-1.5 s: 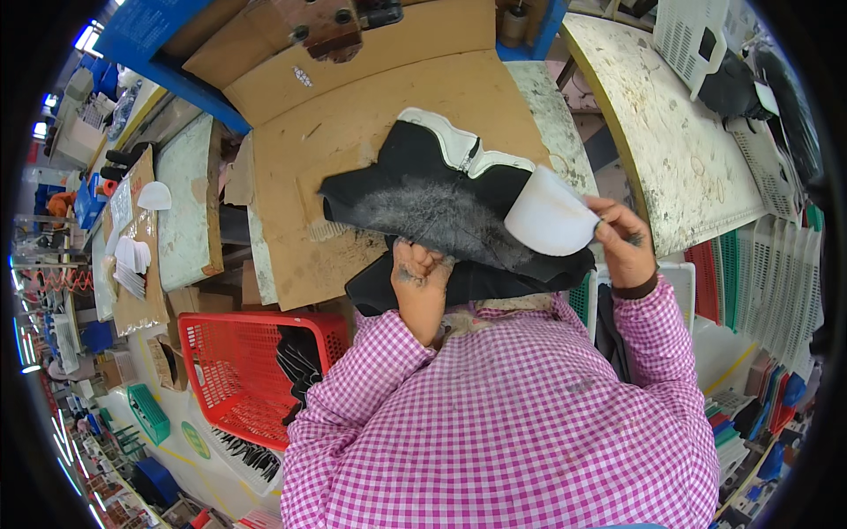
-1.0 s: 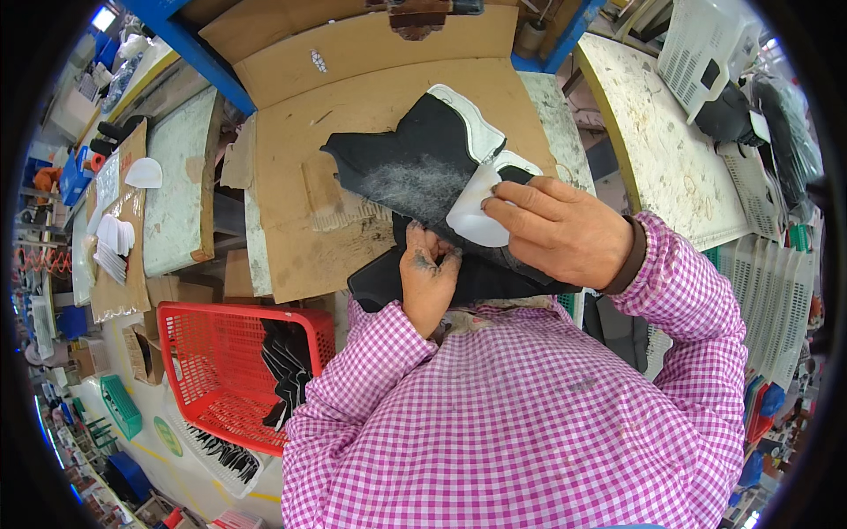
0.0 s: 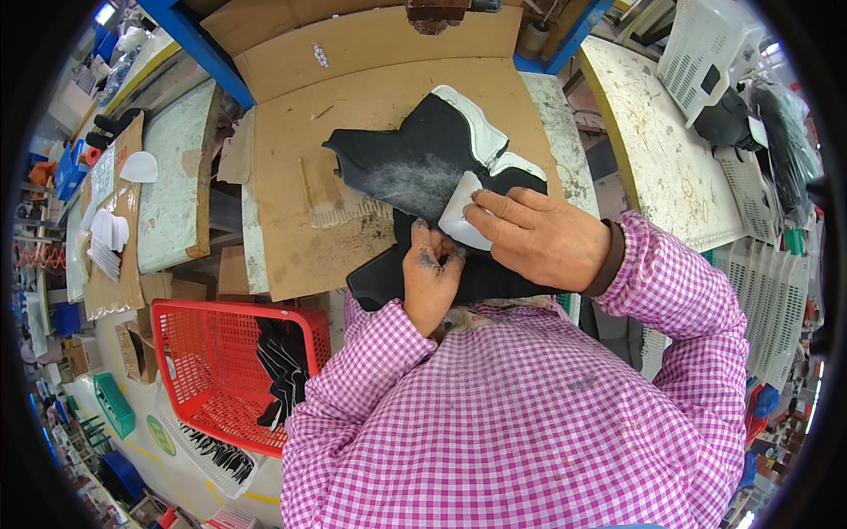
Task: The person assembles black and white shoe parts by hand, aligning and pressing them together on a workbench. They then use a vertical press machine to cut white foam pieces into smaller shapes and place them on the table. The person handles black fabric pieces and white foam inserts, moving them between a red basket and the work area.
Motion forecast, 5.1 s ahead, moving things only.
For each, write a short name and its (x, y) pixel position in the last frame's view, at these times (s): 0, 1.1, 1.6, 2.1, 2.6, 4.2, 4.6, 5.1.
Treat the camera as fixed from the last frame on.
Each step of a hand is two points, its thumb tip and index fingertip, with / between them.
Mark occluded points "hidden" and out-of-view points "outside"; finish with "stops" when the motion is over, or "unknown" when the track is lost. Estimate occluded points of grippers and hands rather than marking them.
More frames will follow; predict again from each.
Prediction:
black shoe upper with white collar: (429, 169) (445, 167) (426, 159) (425, 176) (429, 193) (464, 242) (346, 194) (437, 158)
white half-moon foam insert: (461, 214) (470, 195) (438, 204) (430, 224) (440, 234) hidden (393, 223) (461, 192)
left hand: (457, 253)/(441, 226) (476, 234)/(477, 209) (410, 208)/(409, 192) (404, 220)/(391, 201) (409, 229)/(408, 222) (450, 272)/(458, 239) (361, 242)/(347, 227) (440, 232)/(436, 214)
right hand: (508, 251)/(500, 235) (487, 245)/(453, 214) (568, 243)/(556, 148) (532, 234)/(532, 180) (523, 231)/(518, 215) (465, 242)/(443, 241) (487, 264)/(479, 233) (486, 198)/(476, 173)

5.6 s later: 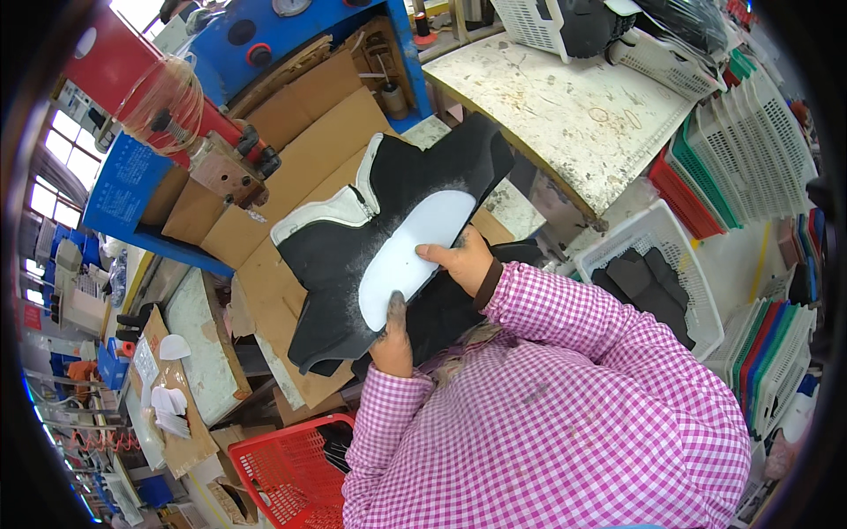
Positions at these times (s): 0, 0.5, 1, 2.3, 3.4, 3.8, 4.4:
black shoe upper with white collar: (381, 231) (353, 274) (293, 344) (309, 499) hidden hidden hidden
white half-moon foam insert: (410, 251) (386, 284) (329, 341) hidden hidden hidden hidden
black shoe upper with white collar: (446, 311) (446, 311) (446, 311) (446, 311) (446, 311) (446, 311) (392, 319)
left hand: (396, 305)/(390, 291) (376, 325)/(369, 313) (333, 370)/(319, 356) (290, 522)/(280, 505) (363, 480)/(358, 477) (296, 438)/(279, 433) (353, 346)/(345, 328)
right hand: (420, 251)/(424, 234) (399, 291)/(396, 276) (338, 336)/(320, 315) (296, 477)/(283, 497) (356, 312)/(323, 319) (446, 326)/(409, 334) (456, 301)/(437, 299)

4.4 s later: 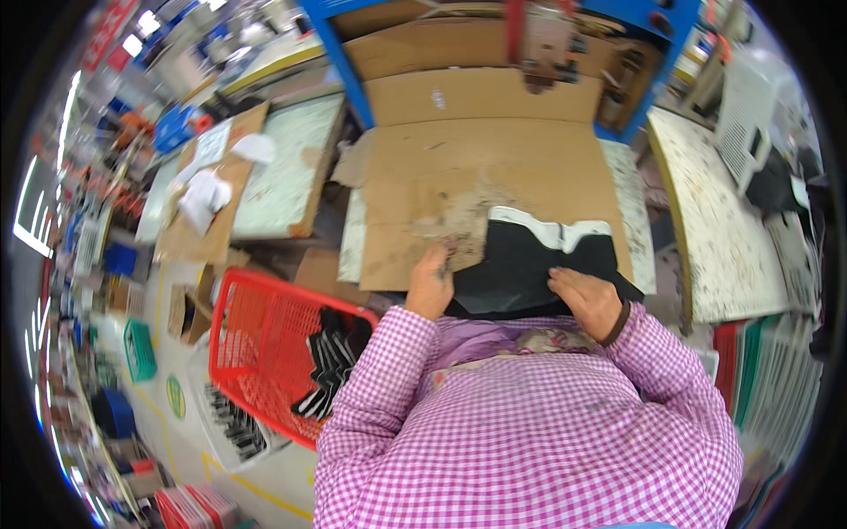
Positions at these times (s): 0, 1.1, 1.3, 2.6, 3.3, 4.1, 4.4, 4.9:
black shoe upper with white collar: (536, 268) (590, 231) (464, 240) (416, 171) (438, 121) (585, 126) (505, 108) (480, 115)
left hand: (447, 265)/(454, 245) (508, 278)/(509, 242) (515, 303)/(520, 252) (442, 215)/(440, 204) (355, 189)/(357, 179) (463, 166)/(469, 165) (386, 142)/(402, 150) (359, 154)/(371, 152)
right hand: (571, 296)/(559, 282) (663, 236)/(657, 214) (586, 233)/(569, 210) (575, 171)/(566, 165) (572, 146)/(565, 140) (680, 193)/(674, 181) (617, 162)/(610, 149) (594, 156)/(588, 149)

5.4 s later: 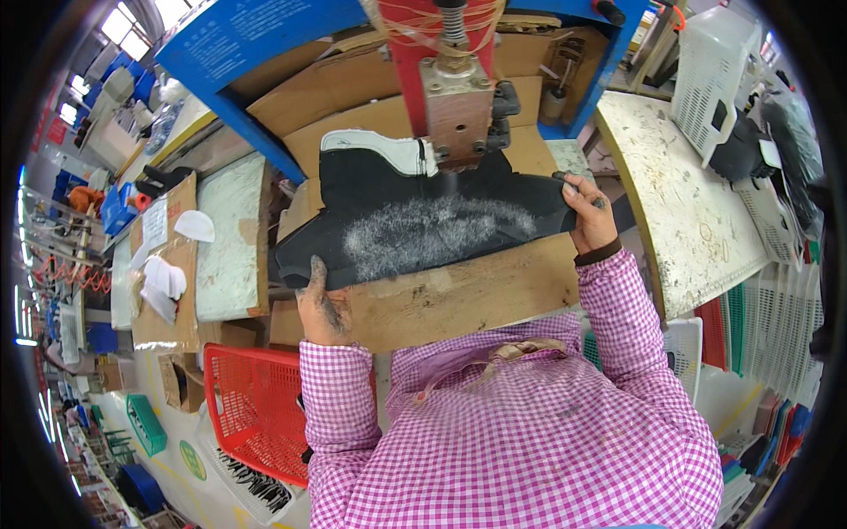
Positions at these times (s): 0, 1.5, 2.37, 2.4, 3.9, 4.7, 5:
black shoe upper with white collar: (423, 218) (354, 204) (492, 192) (485, 197) (485, 268) stops
white half-moon foam insert: (195, 226) (195, 226) (195, 226) (195, 226) hidden (458, 254) (510, 239)
left hand: (325, 256)/(336, 244) (245, 257)/(260, 248) (370, 222)/(378, 213) (373, 226)/(380, 217) (197, 210)/(168, 200) (433, 346)/(446, 281) (495, 332)/(503, 261)
right hand: (575, 191)/(568, 180) (502, 166)/(497, 154) (639, 204)/(634, 188) (637, 212)/(633, 195) (586, 246)/(590, 231) (549, 266)/(537, 251) (618, 272)/(608, 270)

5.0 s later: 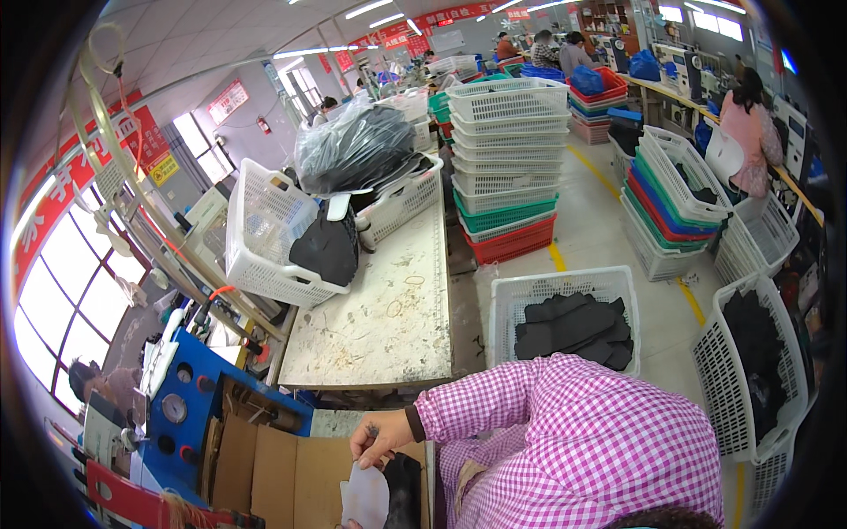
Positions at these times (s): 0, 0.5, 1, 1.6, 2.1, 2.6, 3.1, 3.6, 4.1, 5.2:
white half-moon foam insert: (367, 496) hidden hidden hidden hidden hidden hidden hidden hidden (384, 370)
left hand: outside (338, 510)/(353, 484) (323, 495)/(334, 481) (372, 478)/(372, 467) (383, 490)/(380, 473) (389, 495)/(391, 477) (393, 492)/(395, 481) (394, 497)/(395, 486) (378, 483)/(376, 468) (354, 476)/(347, 463)
right hand: (362, 466)/(365, 466) (377, 443)/(372, 444) (410, 463)/(398, 462) (402, 445)/(392, 447) (387, 429)/(376, 427) (390, 446)/(386, 446) (394, 441)/(390, 442) (398, 448)/(391, 449) (397, 441)/(393, 443) (418, 395)/(414, 392)

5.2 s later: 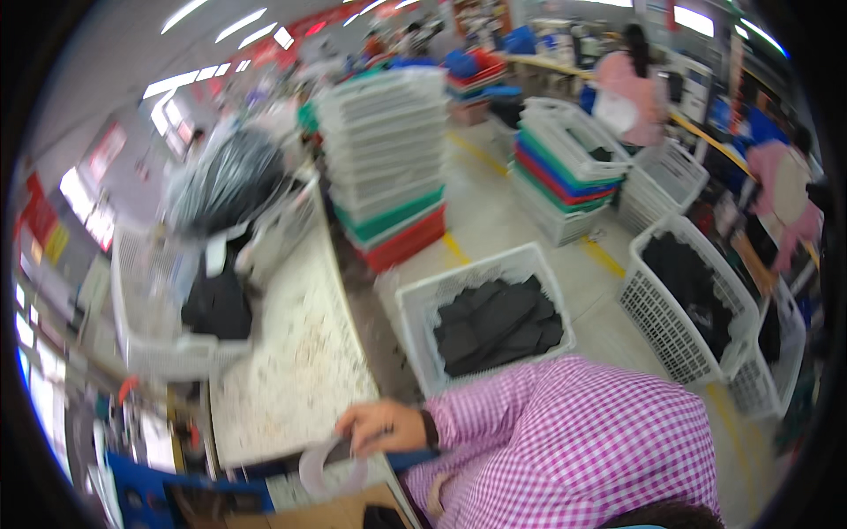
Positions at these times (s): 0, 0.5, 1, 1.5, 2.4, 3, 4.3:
black shoe upper with white collar: (381, 518) (381, 518) (381, 518) outside outside outside hidden
white half-moon foam insert: (324, 469) (344, 502) outside outside outside (398, 384) (502, 128)
right hand: (366, 455)/(361, 452) (354, 474)/(354, 471) (351, 512)/(353, 512) outside outside (422, 364)/(420, 365) (526, 136)/(523, 136)

